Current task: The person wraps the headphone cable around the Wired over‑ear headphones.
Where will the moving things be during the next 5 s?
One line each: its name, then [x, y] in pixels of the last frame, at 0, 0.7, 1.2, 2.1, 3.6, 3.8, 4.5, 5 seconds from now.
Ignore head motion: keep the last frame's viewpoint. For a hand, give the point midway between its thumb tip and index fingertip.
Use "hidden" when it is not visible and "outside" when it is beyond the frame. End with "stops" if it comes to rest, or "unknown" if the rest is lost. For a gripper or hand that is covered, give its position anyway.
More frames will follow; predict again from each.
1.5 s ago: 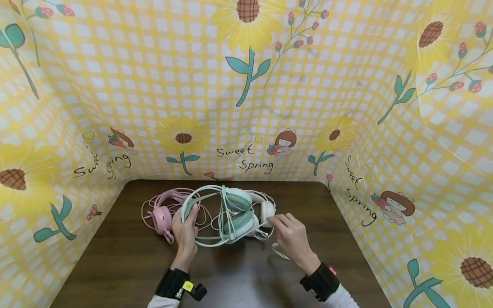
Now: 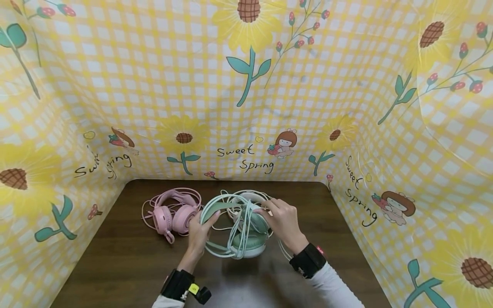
mint green wired headphones: [237, 228] [239, 235] [242, 240] [245, 242] [232, 229] [232, 227] [231, 223] [227, 218]
left hand: [208, 215] [211, 220] [213, 224] [216, 223] [189, 216] [188, 216] [187, 214] [185, 208]
right hand: [250, 209] [253, 206] [261, 210] [261, 213] [272, 212] [275, 213] [281, 214] [279, 216]

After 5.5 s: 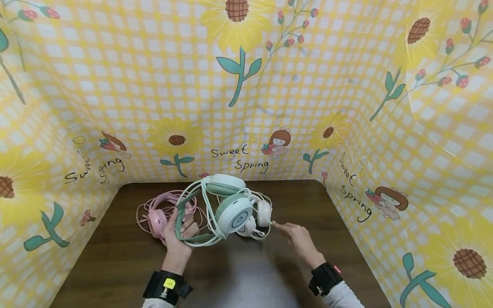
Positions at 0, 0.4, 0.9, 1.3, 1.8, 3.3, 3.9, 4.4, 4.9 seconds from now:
mint green wired headphones: [216, 210] [215, 204] [209, 201] [207, 211] [224, 221] [229, 224] [229, 227] [232, 231] [237, 228]
left hand: [175, 206] [172, 206] [167, 212] [169, 217] [190, 216] [194, 216] [194, 216] [198, 218] [207, 216]
right hand: [270, 227] [260, 240] [245, 251] [237, 245] [233, 223] [225, 232] [234, 243] [236, 249] [242, 244]

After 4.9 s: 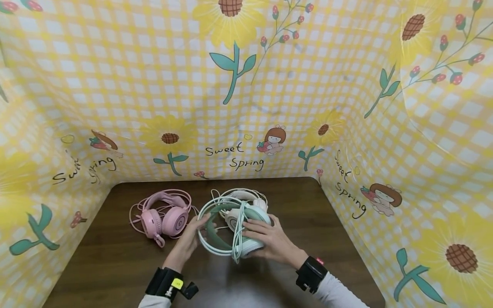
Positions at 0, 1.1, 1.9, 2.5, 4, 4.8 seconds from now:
mint green wired headphones: [233, 228] [302, 203] stops
white wired headphones: [244, 204] [244, 204] [244, 204] [238, 205] [229, 227] [229, 237]
left hand: [202, 216] [176, 252] [174, 255] [175, 254] [187, 225] [203, 220]
right hand: [238, 244] [288, 206] [290, 202] [243, 210] [238, 248] [243, 261]

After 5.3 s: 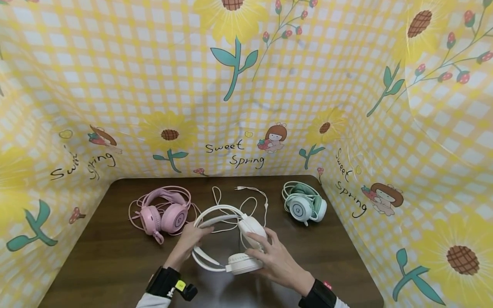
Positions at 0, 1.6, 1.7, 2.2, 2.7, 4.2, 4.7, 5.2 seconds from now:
white wired headphones: [229, 239] [217, 240] [217, 241] [214, 241] [214, 235] [229, 245] [227, 243] [224, 241]
left hand: [204, 227] [185, 221] [185, 221] [179, 221] [175, 218] [196, 224] [194, 222] [188, 219]
right hand: [241, 261] [235, 234] [239, 231] [255, 220] [260, 229] [230, 218] [239, 209] [248, 204]

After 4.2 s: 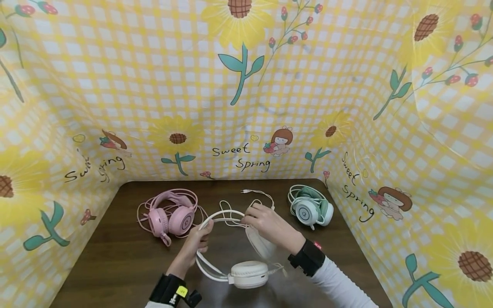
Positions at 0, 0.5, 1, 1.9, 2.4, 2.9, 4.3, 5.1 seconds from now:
white wired headphones: [235, 247] [233, 245] [231, 243] [230, 229] [231, 216] [228, 210] [206, 211] [207, 216]
left hand: [203, 226] [201, 224] [195, 221] [189, 213] [188, 206] [183, 203] [166, 212] [172, 211]
right hand: [237, 220] [246, 211] [254, 206] [257, 198] [242, 212] unknown

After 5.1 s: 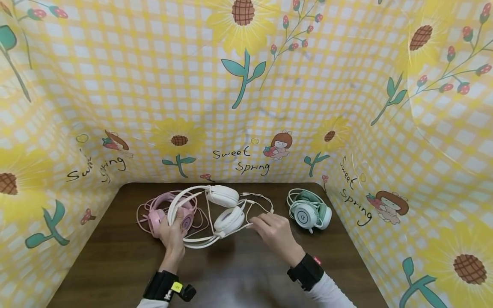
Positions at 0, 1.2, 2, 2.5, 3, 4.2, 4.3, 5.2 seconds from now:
white wired headphones: [208, 216] [223, 225] [222, 230] [229, 238] [227, 239] [222, 225] [222, 225] [220, 211]
left hand: [173, 212] [191, 216] [189, 220] [199, 223] [194, 223] [180, 211] [180, 211] [177, 207]
right hand: [242, 221] [232, 222] [248, 212] [238, 209] [243, 205] [257, 197] [258, 197] [256, 207]

